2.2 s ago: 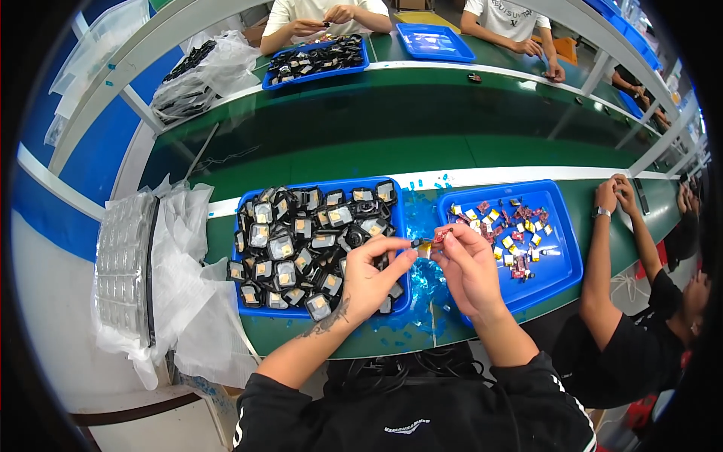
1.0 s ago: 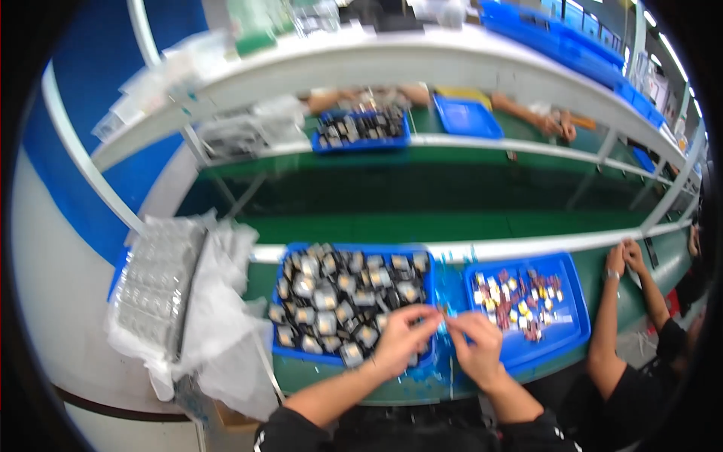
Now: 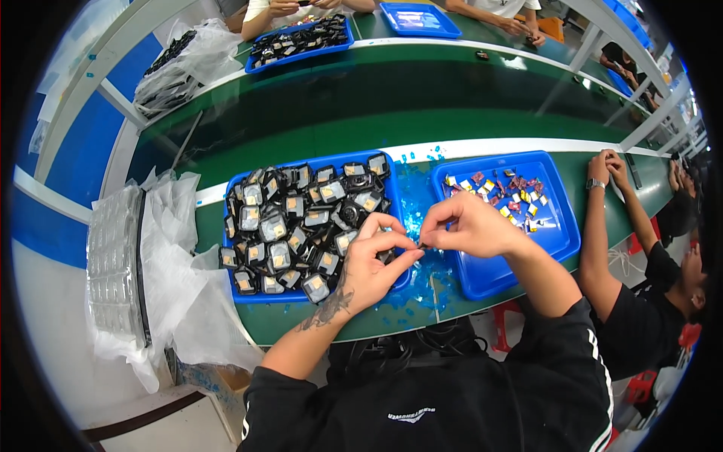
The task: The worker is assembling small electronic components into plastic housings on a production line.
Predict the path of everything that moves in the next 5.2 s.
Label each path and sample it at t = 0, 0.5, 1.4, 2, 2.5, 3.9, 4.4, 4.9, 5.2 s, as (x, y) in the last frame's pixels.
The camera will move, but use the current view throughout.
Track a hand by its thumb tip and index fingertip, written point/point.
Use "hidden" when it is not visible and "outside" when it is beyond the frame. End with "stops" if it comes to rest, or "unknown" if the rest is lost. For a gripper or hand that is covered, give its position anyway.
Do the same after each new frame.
black plastic housing: (386, 255) (388, 251) (397, 236) (410, 215) (405, 217) (415, 224) (405, 218) (411, 233) (410, 233)
red circuit board with battery: (420, 245) (423, 241) (445, 241) (414, 236) (412, 253) (414, 240) (413, 241) (422, 249) (418, 243)
left hand: (415, 256)/(412, 247) (408, 247)/(404, 241) (398, 231)/(413, 219) (402, 234)/(398, 209) (399, 235)/(399, 204) (405, 239)/(409, 213) (393, 228)/(389, 197) (410, 251)/(415, 237) (413, 254)/(415, 242)
right hand: (430, 237)/(425, 241) (432, 226)/(438, 220) (438, 224)/(428, 208) (417, 239)/(413, 224) (413, 231)/(416, 222) (418, 231)/(434, 228) (426, 243)/(425, 229) (432, 246)/(434, 237) (431, 246)/(435, 232)

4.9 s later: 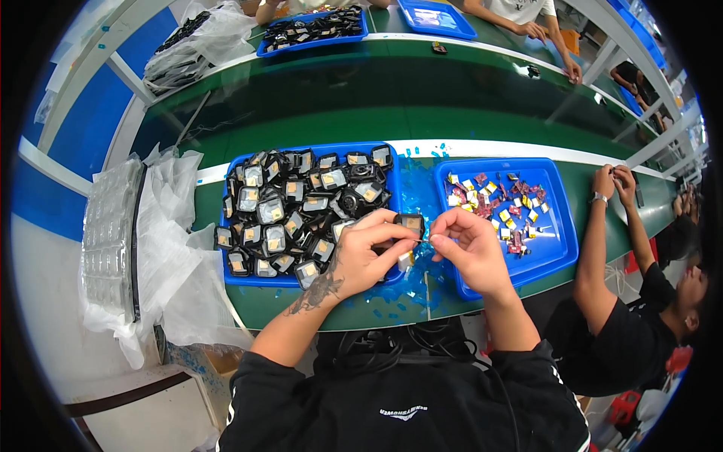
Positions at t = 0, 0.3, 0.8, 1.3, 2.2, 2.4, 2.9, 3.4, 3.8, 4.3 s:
black plastic housing: (410, 225) (409, 225) (417, 217) (400, 214) (497, 117) stops
red circuit board with battery: (419, 242) (417, 236) (412, 230) (395, 227) (496, 114) stops
black plastic housing: hidden hidden hidden hidden (382, 145) (363, 192) (376, 212) (379, 216) (383, 224) (384, 215)
red circuit board with battery: hidden hidden hidden hidden hidden hidden hidden hidden (498, 207) (448, 234)
left hand: (407, 246)/(413, 232) (410, 249)/(413, 238) (410, 241)/(414, 213) (406, 233)/(389, 189) (363, 216)/(339, 179) (354, 206)/(347, 180) (382, 215)/(375, 196) (380, 216)/(380, 191) (387, 224)/(392, 205) (418, 249)/(420, 222)
right hand: (430, 243)/(433, 233) (428, 243)/(433, 229) (422, 233)/(440, 223) (412, 227)/(423, 199) (381, 149)/(388, 145) (371, 182)/(377, 180) (503, 177)/(512, 172) (512, 186)/(516, 180) (505, 204)/(504, 196) (470, 230)/(472, 225)

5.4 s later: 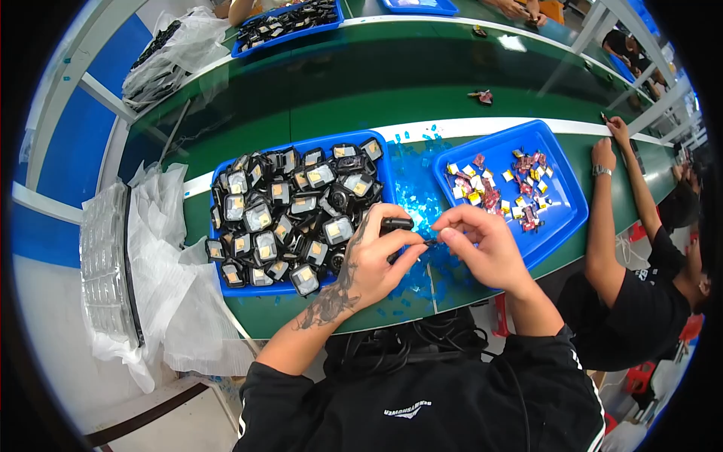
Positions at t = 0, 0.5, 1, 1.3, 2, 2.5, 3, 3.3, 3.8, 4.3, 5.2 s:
black plastic housing: (395, 225) (401, 232) (361, 209) (360, 206) (404, 219) (408, 211) (409, 211) (409, 211) (410, 212) (419, 219) (406, 215)
red circuit board with battery: (430, 241) (434, 247) (403, 229) (400, 230) (424, 228) (410, 234) (410, 236) (411, 242) (409, 239) (411, 243) (421, 241)
left hand: (420, 250)/(418, 241) (420, 253)/(419, 243) (397, 229)/(392, 221) (394, 225)/(393, 219) (403, 231)/(406, 198) (404, 230)/(408, 193) (402, 230)/(409, 198) (401, 228)/(410, 198) (401, 229)/(408, 199) (401, 230)/(410, 201) (409, 244)/(418, 222)
right hand: (442, 234)/(439, 233) (432, 239)/(433, 247) (448, 231)/(451, 216) (488, 292)/(486, 263) (434, 227)/(432, 215) (415, 226)/(416, 212) (415, 222)/(418, 217) (413, 225)/(417, 220) (414, 224)/(418, 219) (417, 226)/(442, 220) (434, 239)/(429, 228)

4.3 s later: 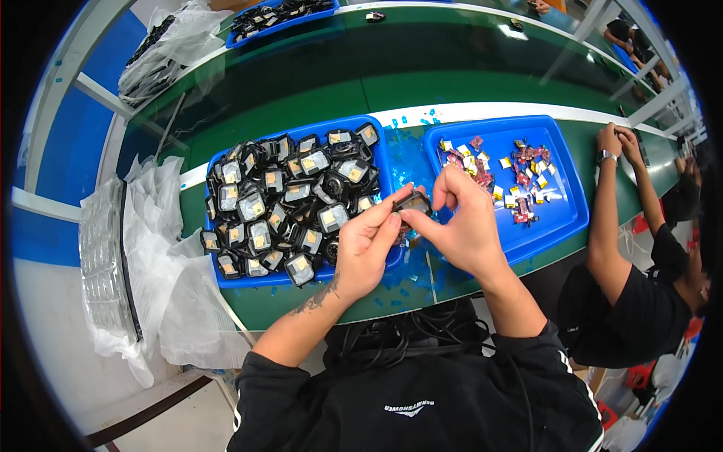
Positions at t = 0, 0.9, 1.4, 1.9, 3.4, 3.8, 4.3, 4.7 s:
black plastic housing: (413, 206) (397, 200) (412, 219) (413, 217) (427, 88) (478, 80) stops
red circuit board with battery: (406, 231) (413, 227) (422, 237) (419, 228) (425, 84) (476, 75) stops
black plastic housing: hidden hidden hidden hidden hidden (355, 150) (333, 160) (361, 168)
left hand: (396, 217)/(406, 188) (405, 232)/(413, 209) (408, 247)/(417, 237) (413, 237)/(421, 213) unknown
right hand: (413, 213)/(439, 207) (430, 226)/(425, 215) (437, 234)/(440, 236) (426, 231)/(433, 216) (437, 82)/(442, 65) (350, 159)/(351, 142) (340, 157)/(340, 156) (494, 140)/(503, 137)

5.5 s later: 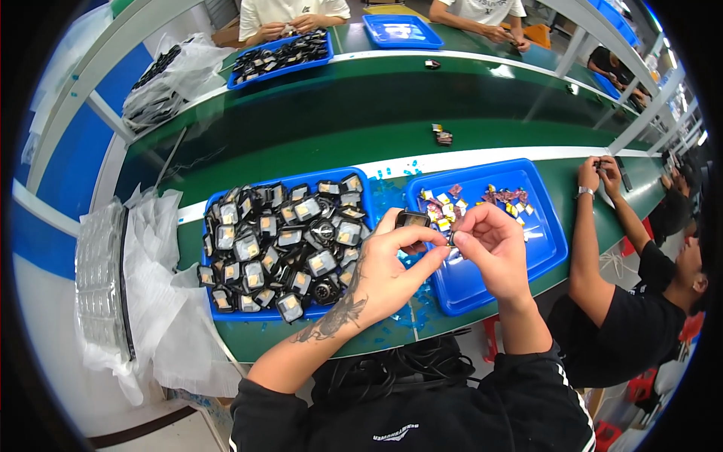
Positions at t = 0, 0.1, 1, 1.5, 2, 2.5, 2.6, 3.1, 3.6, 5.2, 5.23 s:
black plastic housing: (412, 221) (403, 227) (359, 242) (375, 251) (376, 239) (383, 242) (382, 242) (382, 245) (364, 234) (367, 260) (367, 261)
red circuit board with battery: (448, 242) (441, 256) (381, 275) (394, 261) (385, 261) (389, 265) (388, 265) (386, 265) (377, 254) (375, 275) (375, 275)
left hand: (443, 259)/(440, 242) (435, 262)/(432, 248) (397, 264)/(397, 260) (400, 265)/(408, 264) (386, 256)/(386, 213) (391, 263)/(394, 223) (391, 264)/(394, 224) (388, 270)/(393, 230) (370, 252)/(364, 213) (382, 289)/(384, 273) (382, 288)/(386, 270)
right hand: (456, 240)/(461, 231) (448, 246)/(451, 237) (425, 251)/(425, 242) (409, 260)/(404, 247) (398, 257)/(400, 246) (400, 255)/(400, 246) (400, 256)/(400, 248) (395, 258)/(405, 256) (411, 263)/(413, 241) (396, 271)/(399, 262) (394, 272)/(400, 259)

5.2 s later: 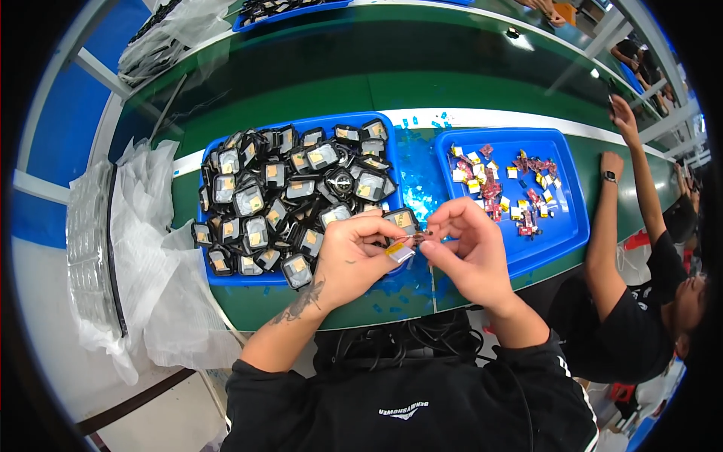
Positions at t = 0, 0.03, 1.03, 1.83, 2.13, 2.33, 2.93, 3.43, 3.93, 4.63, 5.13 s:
black plastic housing: (400, 221) (400, 222) (413, 103) (488, 88) stops
red circuit board with battery: (411, 242) (412, 242) (415, 109) (485, 84) stops
black plastic housing: hidden hidden hidden (371, 127) (341, 186) (336, 195) (444, 212) (423, 244) (401, 247) (407, 259) (404, 196)
red circuit board with battery: hidden hidden hidden hidden hidden hidden (468, 225) (457, 248) (439, 231) (432, 238) hidden
left hand: (404, 254)/(408, 236) (404, 253)/(410, 232) (391, 234)/(388, 196) (350, 224)/(305, 179) (336, 199)/(340, 177) (323, 195)/(341, 178) (429, 215)/(466, 192) (451, 251)/(451, 240) (432, 239)/(433, 228) (421, 228)/(437, 234) (398, 213)/(392, 166)
right hand: (424, 234)/(428, 224) (422, 235)/(428, 221) (427, 115)/(433, 89) (365, 140)/(368, 128) (362, 188)/(364, 177) (494, 174)/(502, 168) (501, 228)/(506, 220) (464, 237)/(476, 231) (447, 229)/(459, 225) (439, 230)/(430, 211) (475, 216)/(474, 202)

